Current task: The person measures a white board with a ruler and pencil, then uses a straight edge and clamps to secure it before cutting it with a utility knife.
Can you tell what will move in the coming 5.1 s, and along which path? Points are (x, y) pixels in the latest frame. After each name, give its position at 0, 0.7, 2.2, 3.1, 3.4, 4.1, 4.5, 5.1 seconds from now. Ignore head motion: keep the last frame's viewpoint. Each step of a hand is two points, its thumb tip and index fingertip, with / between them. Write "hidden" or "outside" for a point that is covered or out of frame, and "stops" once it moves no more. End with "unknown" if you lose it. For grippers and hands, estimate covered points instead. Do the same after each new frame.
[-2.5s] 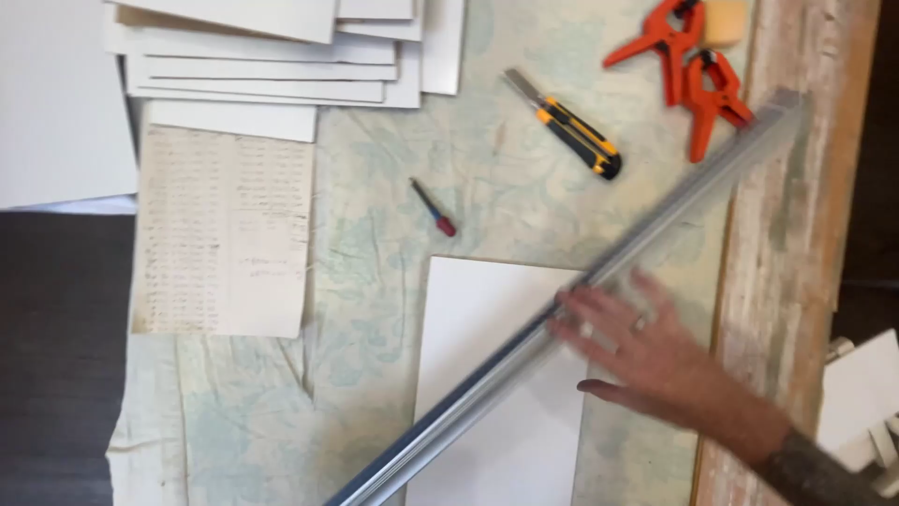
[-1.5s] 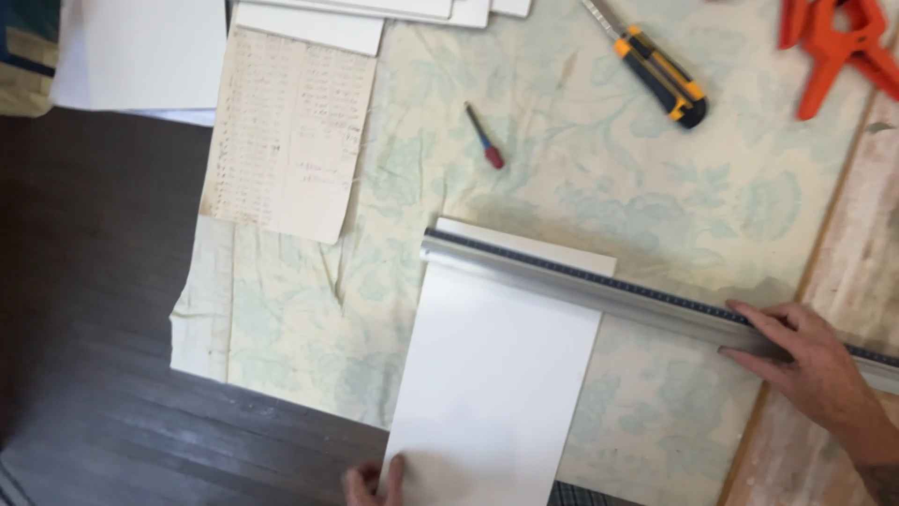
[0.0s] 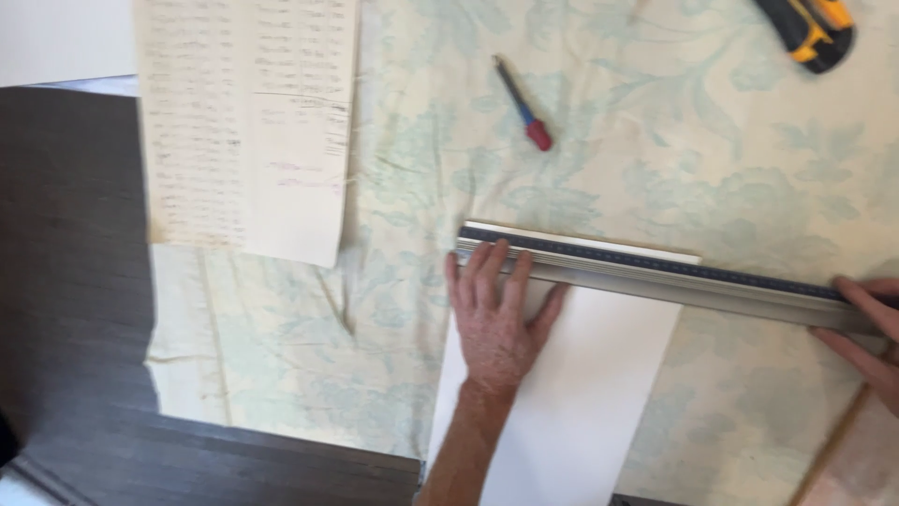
long aluminium ruler with dark scale: (716, 290) (796, 293) (703, 280) (734, 272) (683, 270) (739, 272) stops
red and blue pencil: (523, 105) (523, 105) (699, 131) (751, 252) (747, 252) (735, 253) stops

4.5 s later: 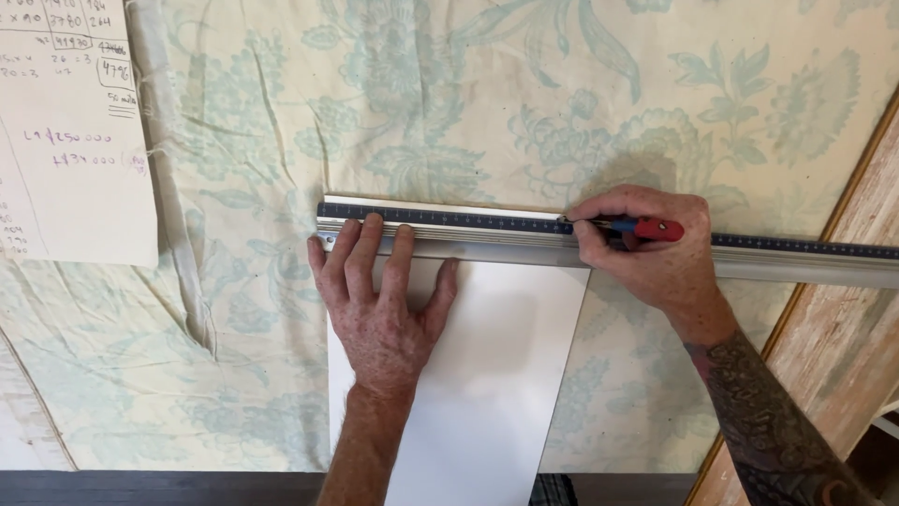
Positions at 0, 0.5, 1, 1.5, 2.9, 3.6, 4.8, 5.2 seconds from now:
long aluminium ruler with dark scale: (632, 246) (627, 246) (645, 253) (638, 265) (571, 290) (571, 291) (602, 297) (631, 296)
white rectangular board: (449, 408) (449, 408) (449, 408) (455, 359) (463, 244) stops
red and blue pencil: (622, 225) (623, 226) (700, 229) (710, 284) (705, 306) (704, 306) (696, 312) (631, 276)
left hand: (454, 259)/(408, 231) (454, 257)/(409, 233) (446, 282)/(399, 240) (358, 467)/(347, 472) (467, 305)/(419, 287) (465, 305)/(421, 289) (478, 305)/(419, 280) (472, 300)/(425, 279)
right hand: (577, 222)/(572, 215) (576, 225)/(569, 218) (661, 218)/(636, 208) (669, 303)/(671, 288) (656, 311)/(670, 297) (654, 311)/(667, 294) (646, 322)/(659, 305) (602, 266)/(576, 246)

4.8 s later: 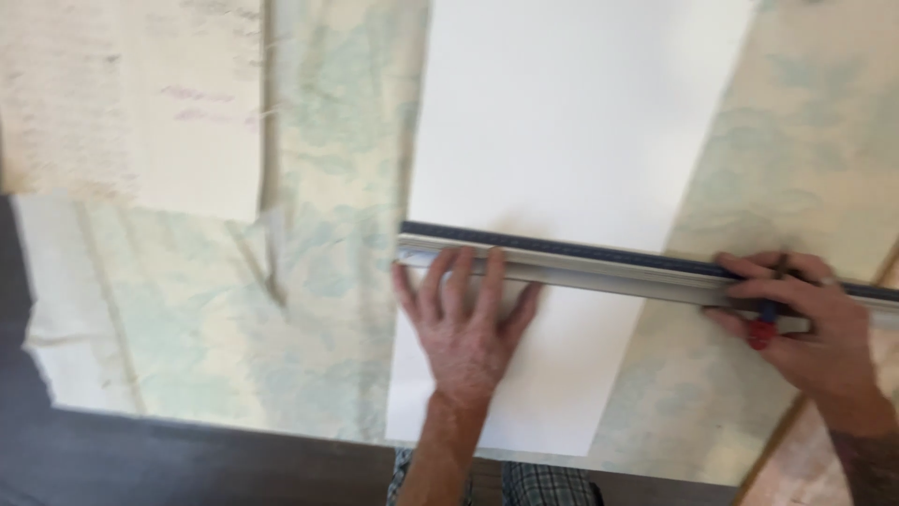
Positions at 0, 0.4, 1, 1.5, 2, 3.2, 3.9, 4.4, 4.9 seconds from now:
long aluminium ruler with dark scale: (674, 280) (713, 276) (698, 268) (692, 266) (693, 268) (715, 326) (758, 339) (705, 362) (608, 392)
white rectangular board: (548, 211) (548, 211) (548, 211) (548, 211) (548, 211) (548, 211) (547, 235) (523, 198) (523, 198)
red and blue pencil: (770, 304) (717, 254) (692, 255) (693, 254) (748, 240) (797, 370) (841, 394) (798, 407) (707, 417)
left hand: (545, 280)/(495, 246) (543, 273)/(501, 246) (543, 269)/(502, 243) (546, 270)/(502, 242) (544, 269)/(503, 242) (467, 363)/(389, 318) (414, 314)/(434, 339) (331, 334)/(333, 291) (486, 401)/(481, 388)
right hand: (712, 313)/(729, 295) (687, 243)/(659, 222) (639, 239)/(643, 239) (638, 243)/(644, 238) (690, 218)/(687, 213) (747, 368)/(742, 341) (773, 381)/(785, 361) (748, 409)/(738, 374) (671, 416)/(664, 388)

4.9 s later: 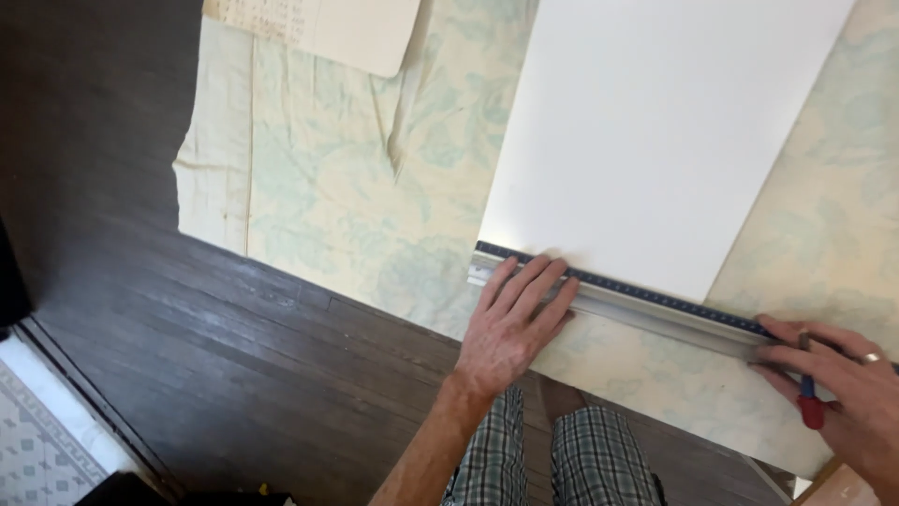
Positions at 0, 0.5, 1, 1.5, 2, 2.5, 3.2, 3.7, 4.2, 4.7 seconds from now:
long aluminium ruler with dark scale: (702, 325) (685, 320) (781, 336) (776, 339) (677, 306) (638, 300) (628, 296) (625, 297) (631, 297) (705, 318)
red and blue pencil: (806, 381) (809, 373) (766, 349) (745, 354) (727, 357) (735, 356) (733, 357) (727, 354) stops
left hand: (573, 306)/(577, 282) (572, 308)/(574, 279) (590, 305)/(597, 274) (590, 303)/(598, 274) (583, 301)/(591, 270) (552, 294)/(564, 273) (564, 298)/(565, 271) (549, 297)/(562, 270) (548, 295)/(564, 271) (575, 303)/(580, 266)
right hand: (761, 377)/(759, 346) (755, 365)/(760, 336) (703, 343)/(719, 325) (691, 332)/(711, 324) (678, 333)/(702, 322) (689, 331)/(710, 321) (694, 333)/(708, 323) (689, 334)/(701, 323) (688, 330)/(706, 318) (669, 330)/(696, 315)

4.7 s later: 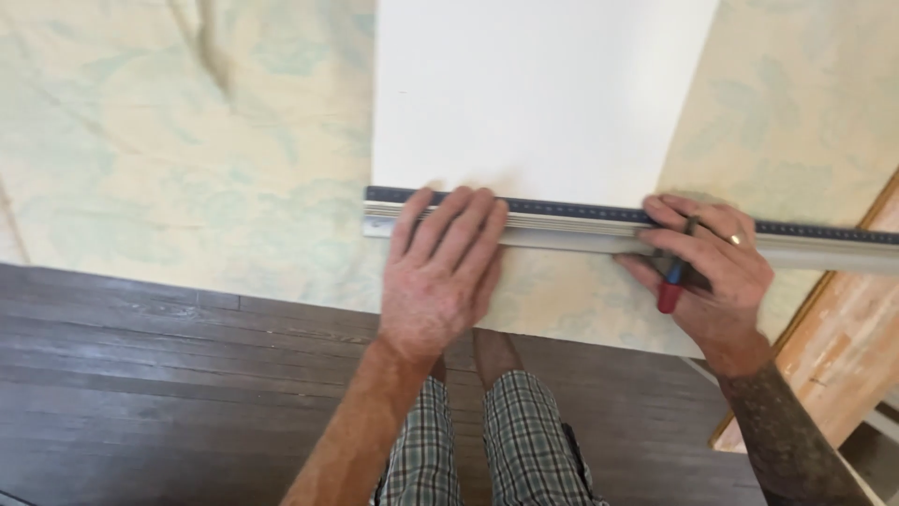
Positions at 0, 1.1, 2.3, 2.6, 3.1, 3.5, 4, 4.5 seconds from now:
long aluminium ruler with dark scale: (653, 235) (673, 225) (675, 227) (654, 260) (609, 274) (587, 270) (581, 271) (602, 272)
red and blue pencil: (678, 266) (682, 220) (757, 242) (754, 291) (735, 307) (745, 304) (744, 311) (736, 300)
left hand: (509, 247)/(507, 202) (510, 237)/(514, 203) (511, 239)/(513, 203) (502, 275)/(502, 242) (493, 280)/(494, 256) (478, 277)/(483, 254) (472, 281)/(481, 257) (483, 272)/(487, 255)
right hand: (614, 257)/(642, 234) (628, 208)/(629, 201) (685, 258)/(709, 218) (696, 304)/(705, 272) (679, 307)/(691, 285) (688, 294)/(707, 281) (686, 298)/(707, 284) (676, 302)/(695, 283)

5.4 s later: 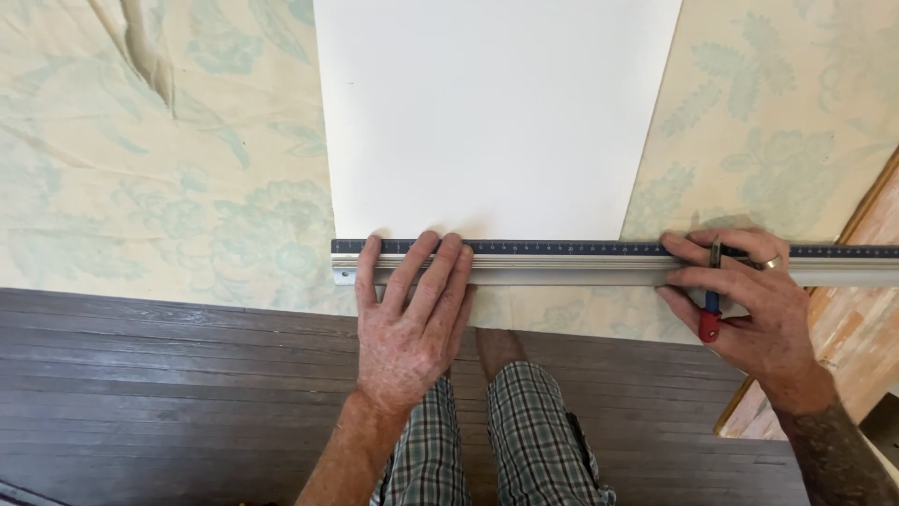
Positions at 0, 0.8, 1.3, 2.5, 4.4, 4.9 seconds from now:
long aluminium ruler with dark scale: (639, 264) (576, 263) (627, 263) (639, 259) (712, 338) hidden
red and blue pencil: (712, 292) (720, 287) (725, 288) (643, 252) (757, 381) (822, 118)
left hand: (470, 278)/(471, 251) (453, 278)/(463, 252) (466, 278)/(468, 250) (470, 276)/(471, 247) (462, 356)/(465, 297) unknown
right hand: (660, 295)/(669, 280) (663, 287)/(680, 275) (662, 303)/(675, 267) (592, 242)/(592, 240) (716, 381)/(706, 353) (725, 102)/(690, 50)

